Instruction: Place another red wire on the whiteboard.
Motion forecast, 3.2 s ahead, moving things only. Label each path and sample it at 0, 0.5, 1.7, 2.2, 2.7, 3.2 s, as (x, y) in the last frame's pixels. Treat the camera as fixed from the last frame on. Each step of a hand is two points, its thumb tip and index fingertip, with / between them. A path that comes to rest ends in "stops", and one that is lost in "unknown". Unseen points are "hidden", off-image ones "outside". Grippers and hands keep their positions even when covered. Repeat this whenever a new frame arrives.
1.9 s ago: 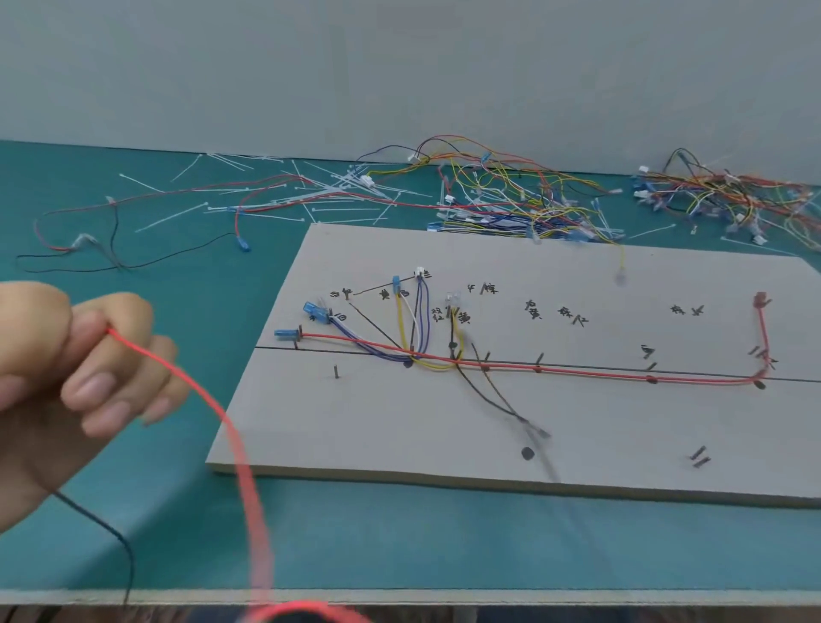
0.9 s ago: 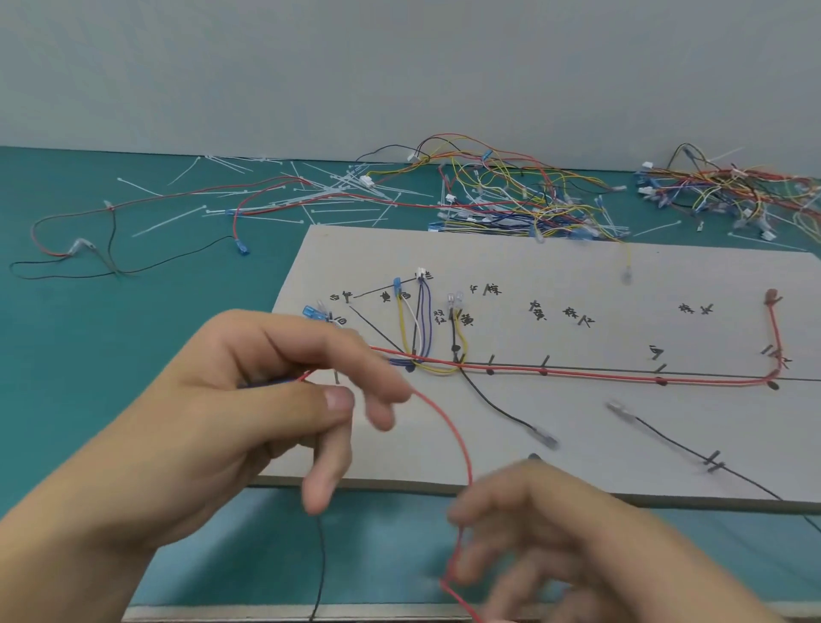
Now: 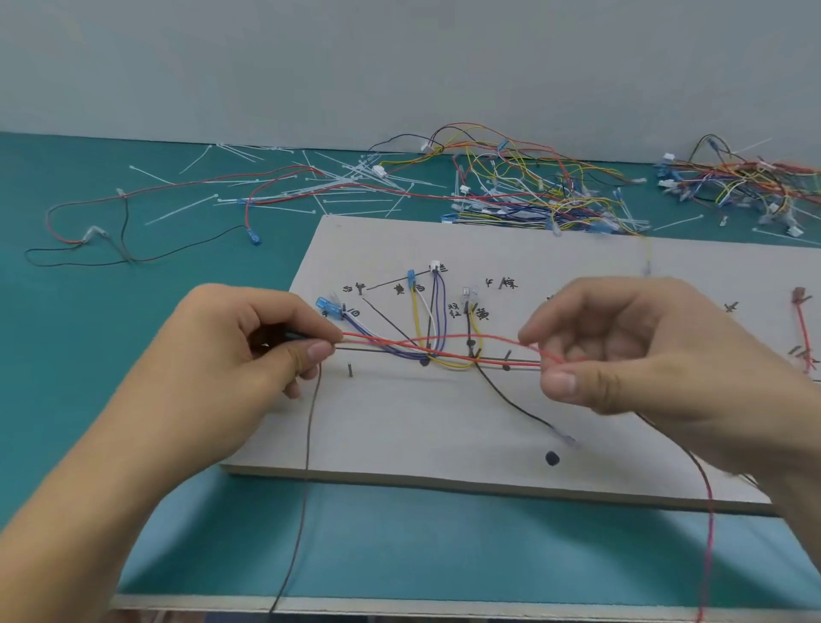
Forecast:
red wire with brown leads and connectors: (539, 349) (510, 286) (495, 355) (522, 339) stops
left hand: (325, 348)/(342, 337) (322, 370)/(360, 370) (428, 344)/(429, 350) (457, 349)/(448, 354) (414, 318)/(410, 317) (326, 371)/(329, 357)
right hand: (558, 410)/(530, 352) (534, 280)/(516, 282) (522, 359)/(505, 353) (531, 329)/(519, 321) (527, 319)/(527, 317) (518, 326)/(523, 317)

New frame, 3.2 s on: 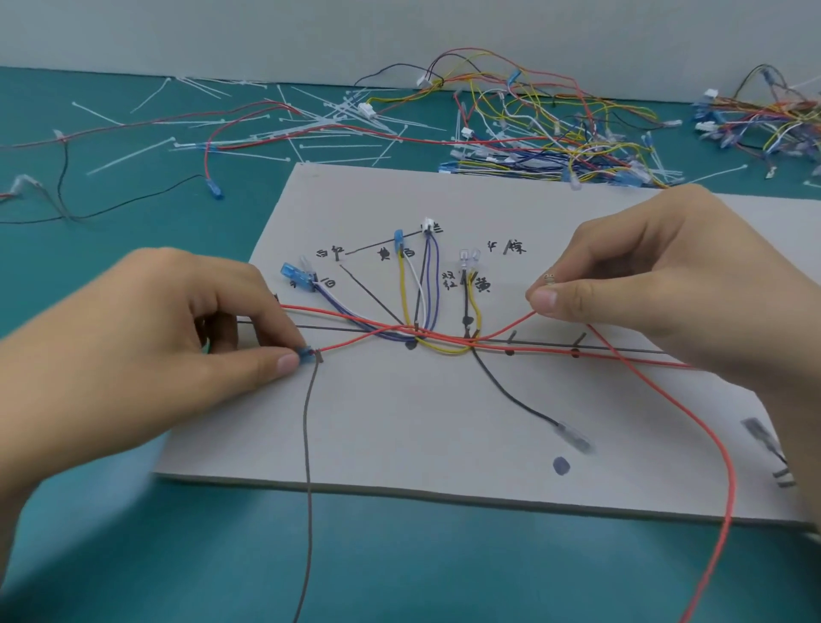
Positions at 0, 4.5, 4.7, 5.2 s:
red wire with brown leads and connectors: (530, 315) (448, 273) (448, 275) (443, 270)
left hand: (288, 358)/(294, 339) (323, 366)/(369, 315) (335, 365)/(421, 284) (343, 347)/(354, 307)
right hand: (527, 305)/(535, 292) (478, 253)/(489, 272) (471, 255)/(482, 267) (490, 264)/(452, 273)

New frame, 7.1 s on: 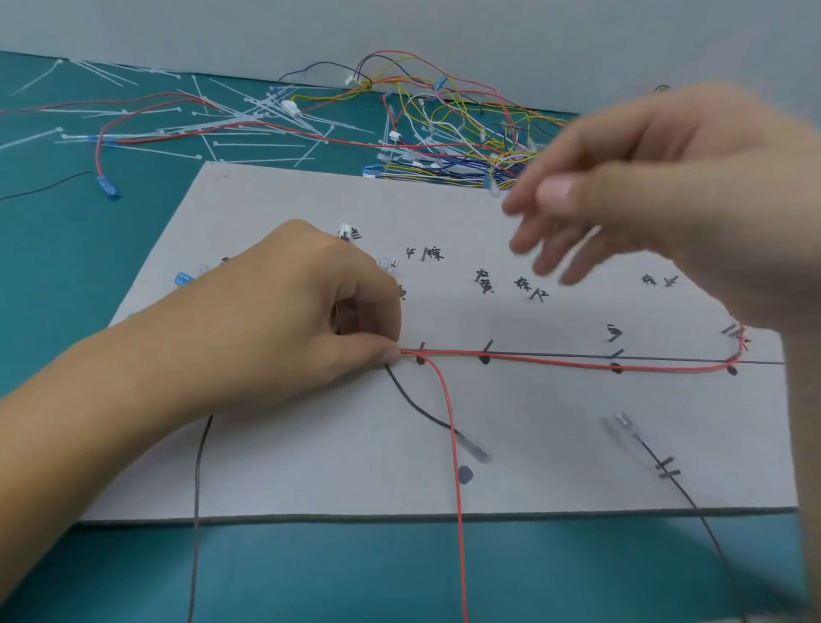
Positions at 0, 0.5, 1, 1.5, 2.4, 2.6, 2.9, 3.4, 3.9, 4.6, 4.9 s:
red wire with brown leads and connectors: (430, 361) (435, 367) (434, 365) (436, 365) (450, 354) (460, 350) (467, 352) (473, 355) (476, 354) (302, 337) (342, 341)
left hand: (398, 351)/(387, 350) (400, 351)/(383, 352) (396, 349)/(383, 351) (398, 349)/(385, 350) (397, 350)/(385, 351) (397, 349)/(384, 349) (396, 350)/(386, 351) (395, 350)/(384, 352) (396, 353)/(378, 357) (199, 351)/(193, 315) (336, 330)/(341, 298)
right hand: (545, 196)/(517, 212) (652, 482)/(610, 416) unknown

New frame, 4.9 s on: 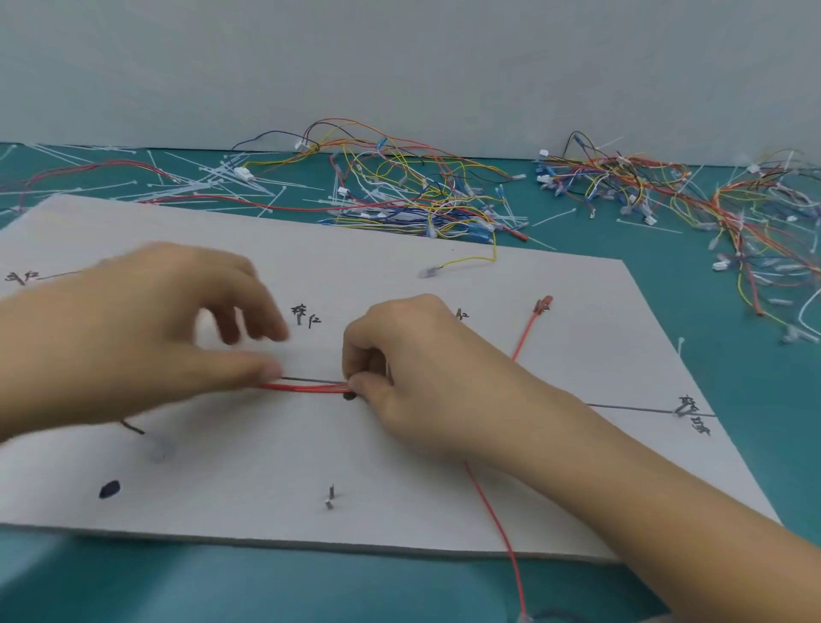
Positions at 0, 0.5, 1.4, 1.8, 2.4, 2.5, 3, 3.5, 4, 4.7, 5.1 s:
red wire with brown leads and connectors: (295, 388) (383, 382) (201, 374) (215, 375) stops
left hand: (283, 379)/(290, 348) (349, 383)/(372, 388) (459, 377)/(456, 374) (478, 383)/(485, 388) (478, 382)/(480, 389) (480, 384)/(480, 388) (483, 384)/(477, 386) stops
right hand: (366, 373)/(354, 384) (431, 380)/(416, 391) (495, 393)/(498, 404) (510, 383)/(517, 391) (494, 311)/(491, 320) (491, 294)/(484, 300) (481, 295)/(479, 286) (459, 285)/(454, 289) (415, 258)/(415, 254) (460, 309)/(448, 309) (465, 336)/(447, 336)

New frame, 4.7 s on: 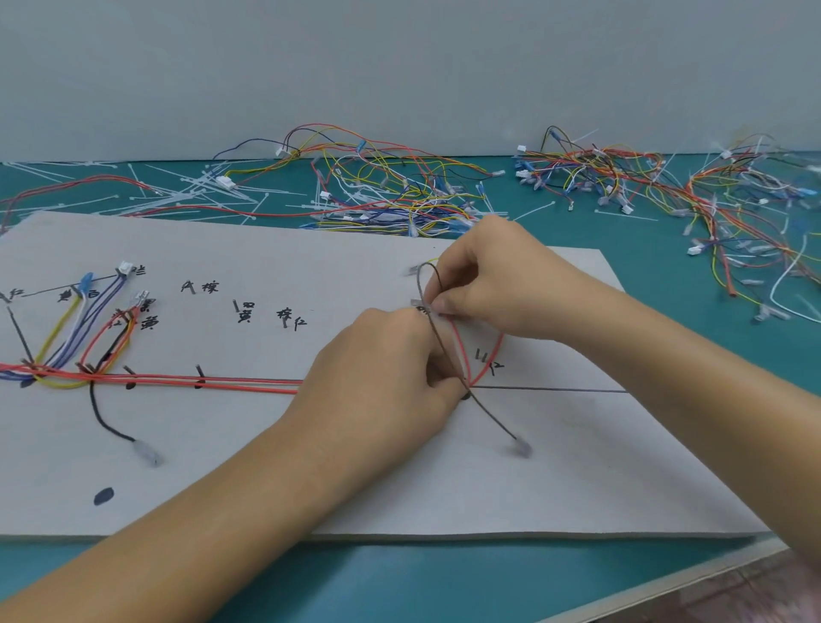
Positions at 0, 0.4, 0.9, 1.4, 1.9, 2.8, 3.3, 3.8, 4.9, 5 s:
left hand: (461, 371)/(452, 379) (462, 373)/(456, 383) (469, 373)/(443, 362) (466, 379)/(467, 328) (478, 361)/(439, 327) (475, 376)/(427, 329) (476, 372)/(429, 332) (467, 368)/(439, 364) (477, 374)/(441, 328) (477, 375)/(441, 323)
right hand: (442, 304)/(431, 305) (448, 330)/(430, 331) (471, 363)/(459, 361) (455, 456)/(448, 458) (461, 364)/(446, 350) (480, 302)/(448, 293) (495, 305)/(467, 288) (564, 422)/(493, 401) (460, 291)/(462, 278) (455, 294)/(460, 283)

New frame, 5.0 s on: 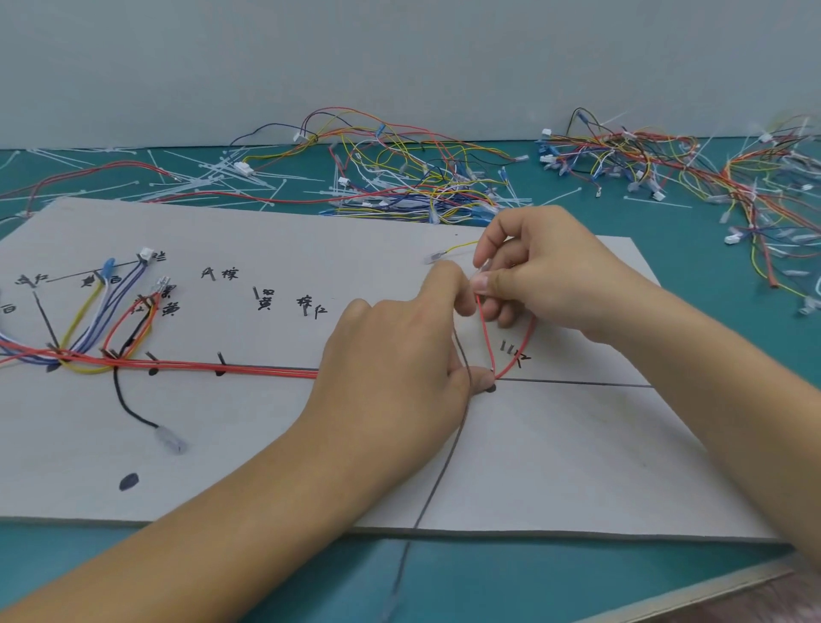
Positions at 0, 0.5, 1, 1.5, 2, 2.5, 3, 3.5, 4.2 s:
red wire with brown leads and connectors: (222, 365) (222, 365) (222, 362) (224, 363) (228, 364) (227, 364) (225, 362) (224, 362) (141, 356)
left hand: (504, 367)/(468, 313) (491, 374)/(479, 374) (464, 382)/(485, 382) (483, 397)/(483, 409) (495, 399)/(487, 390) (500, 382)/(495, 372) (498, 376)/(501, 375) (480, 367)/(492, 374) (358, 362)/(366, 357)
right hand: (479, 283)/(484, 271) (468, 284)/(461, 284) (467, 286)/(455, 287) (504, 341)/(510, 345) (543, 449)/(514, 438) (620, 470)/(576, 451) (682, 428)/(689, 392) (684, 389)/(696, 385) (575, 340)/(587, 357)

